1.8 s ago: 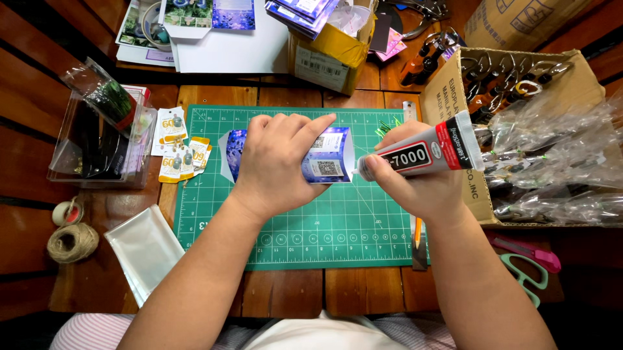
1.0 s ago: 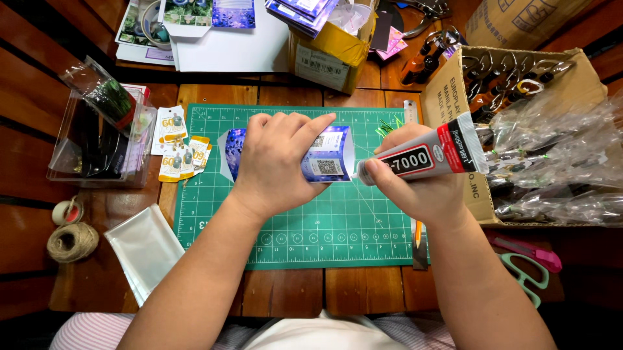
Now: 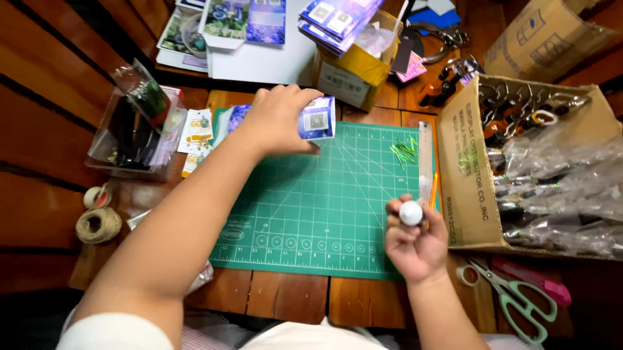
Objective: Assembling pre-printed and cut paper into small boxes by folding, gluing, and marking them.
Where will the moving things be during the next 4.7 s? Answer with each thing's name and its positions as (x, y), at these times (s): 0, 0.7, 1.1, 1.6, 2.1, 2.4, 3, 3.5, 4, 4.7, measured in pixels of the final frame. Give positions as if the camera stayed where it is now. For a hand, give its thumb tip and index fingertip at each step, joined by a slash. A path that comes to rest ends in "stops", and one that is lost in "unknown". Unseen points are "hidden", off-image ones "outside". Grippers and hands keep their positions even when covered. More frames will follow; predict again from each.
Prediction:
B-7000 glue tube: (413, 212) (406, 220) (394, 218) (406, 176) (395, 176) (395, 177) (397, 177) (396, 178) (406, 178) (398, 182)
folded purple paper box: (280, 120) (265, 122) stops
small white glue cap: hidden (288, 144) (290, 144) (340, 169) (359, 182) (360, 184) (362, 184) (361, 185) (366, 184) (358, 187)
left hand: (316, 154)/(320, 96) (308, 141)/(295, 86) (290, 148)/(284, 150) (337, 174)/(335, 183) (351, 175)/(353, 198) (354, 175)/(356, 198) (355, 177)/(354, 198) (356, 178)/(352, 199) (360, 176)/(346, 199) (367, 202)/(357, 182)
right hand: (424, 207)/(407, 198) (428, 218)/(399, 211) (416, 211)/(388, 208) (425, 166)/(395, 165) (411, 164)/(381, 165) (410, 165)/(380, 166) (411, 166)/(381, 168) (409, 166)/(380, 168) (404, 169)/(380, 170) (395, 173)/(374, 172)

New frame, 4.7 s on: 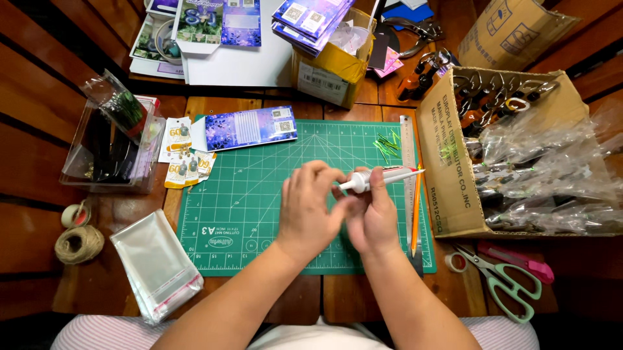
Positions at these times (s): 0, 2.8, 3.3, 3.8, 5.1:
B-7000 glue tube: (384, 177) (366, 118) stops
flat printed box template: (218, 22) (219, 5) outside (315, 58) (299, 217)
small white glue cap: (344, 186) (341, 131) stops
left hand: (353, 201)/(342, 181) (233, 31)/(229, 29) outside (236, 114)/(211, 115) (338, 210)/(333, 182)

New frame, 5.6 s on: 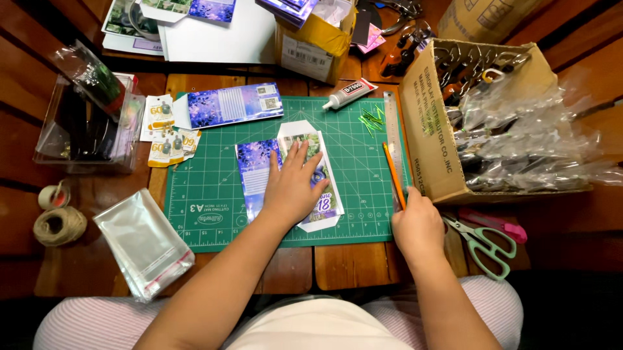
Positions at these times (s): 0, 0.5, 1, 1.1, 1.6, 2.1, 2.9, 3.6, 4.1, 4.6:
metal ruler: (395, 157) (396, 160) (396, 162) (394, 160) (336, 181) (333, 181) stops
orange pencil: (394, 177) (404, 200) (405, 198) (403, 198) (378, 222) (363, 222) (345, 236) stops
left hand: (329, 181)/(321, 156) (329, 176)/(319, 150) (329, 176)/(319, 150) (329, 175)/(319, 150) (322, 163)/(315, 151) (327, 162)/(315, 136) (332, 187)/(315, 134) stops
right hand: (407, 211)/(411, 191) (396, 225)/(419, 214) (398, 229)/(404, 225) (399, 226)/(403, 228) (365, 250)/(367, 242) (361, 249)/(364, 224) (354, 259)/(359, 231) stops

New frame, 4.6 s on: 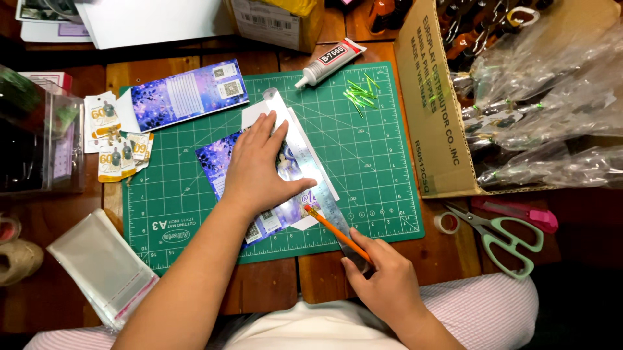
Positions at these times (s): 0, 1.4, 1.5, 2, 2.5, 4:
orange pencil: (340, 235) (433, 140) (399, 131) (345, 96) (341, 97) (365, 147)
left hand: (313, 185)/(286, 122) (317, 197)/(282, 124) stops
right hand: (346, 261)/(352, 230) (387, 132)/(348, 157) (334, 110)/(324, 124) (292, 80)/(301, 99) (292, 83)/(300, 103) (318, 133)/(330, 156)

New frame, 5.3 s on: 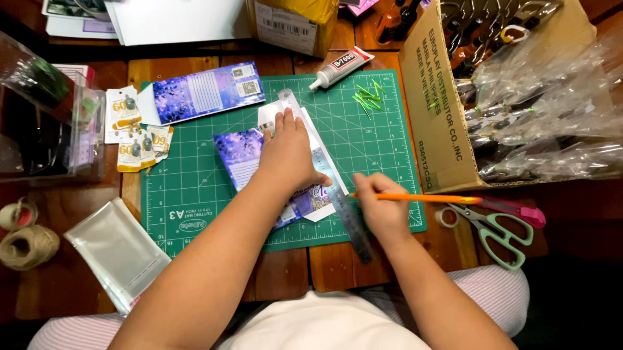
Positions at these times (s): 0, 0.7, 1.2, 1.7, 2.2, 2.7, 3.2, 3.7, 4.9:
flat printed box template: (277, 168) (275, 175) (290, 190) (288, 176) (275, 175) stops
metal ruler: (324, 172) (322, 164) (354, 170) (337, 169) (327, 169) stops
orange pencil: (414, 197) (368, 257) (414, 265) (403, 270) (359, 262) (350, 256) (357, 256) stops
left hand: (329, 186)/(297, 121) (306, 190)/(282, 135) (304, 183)/(268, 161) (318, 212)/(308, 163) (321, 175)/(309, 137) (319, 167)/(298, 123) stops
right hand: (356, 176)/(360, 199) (361, 231)/(374, 226) (393, 233)/(398, 236) (380, 238)/(392, 235) (359, 234)/(361, 214) (353, 229)/(355, 207) stops

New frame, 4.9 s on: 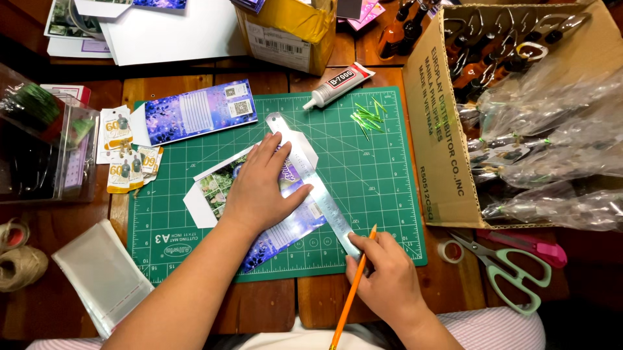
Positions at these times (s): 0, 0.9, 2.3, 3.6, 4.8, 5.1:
orange pencil: (353, 288) (353, 287) (345, 113) (343, 120) (392, 162) (361, 275)
right hand: (350, 258)/(352, 235) (350, 256)/(351, 235) (298, 103)/(309, 124) (303, 113)/(313, 133) (345, 149)/(338, 188) (344, 254)/(368, 242)

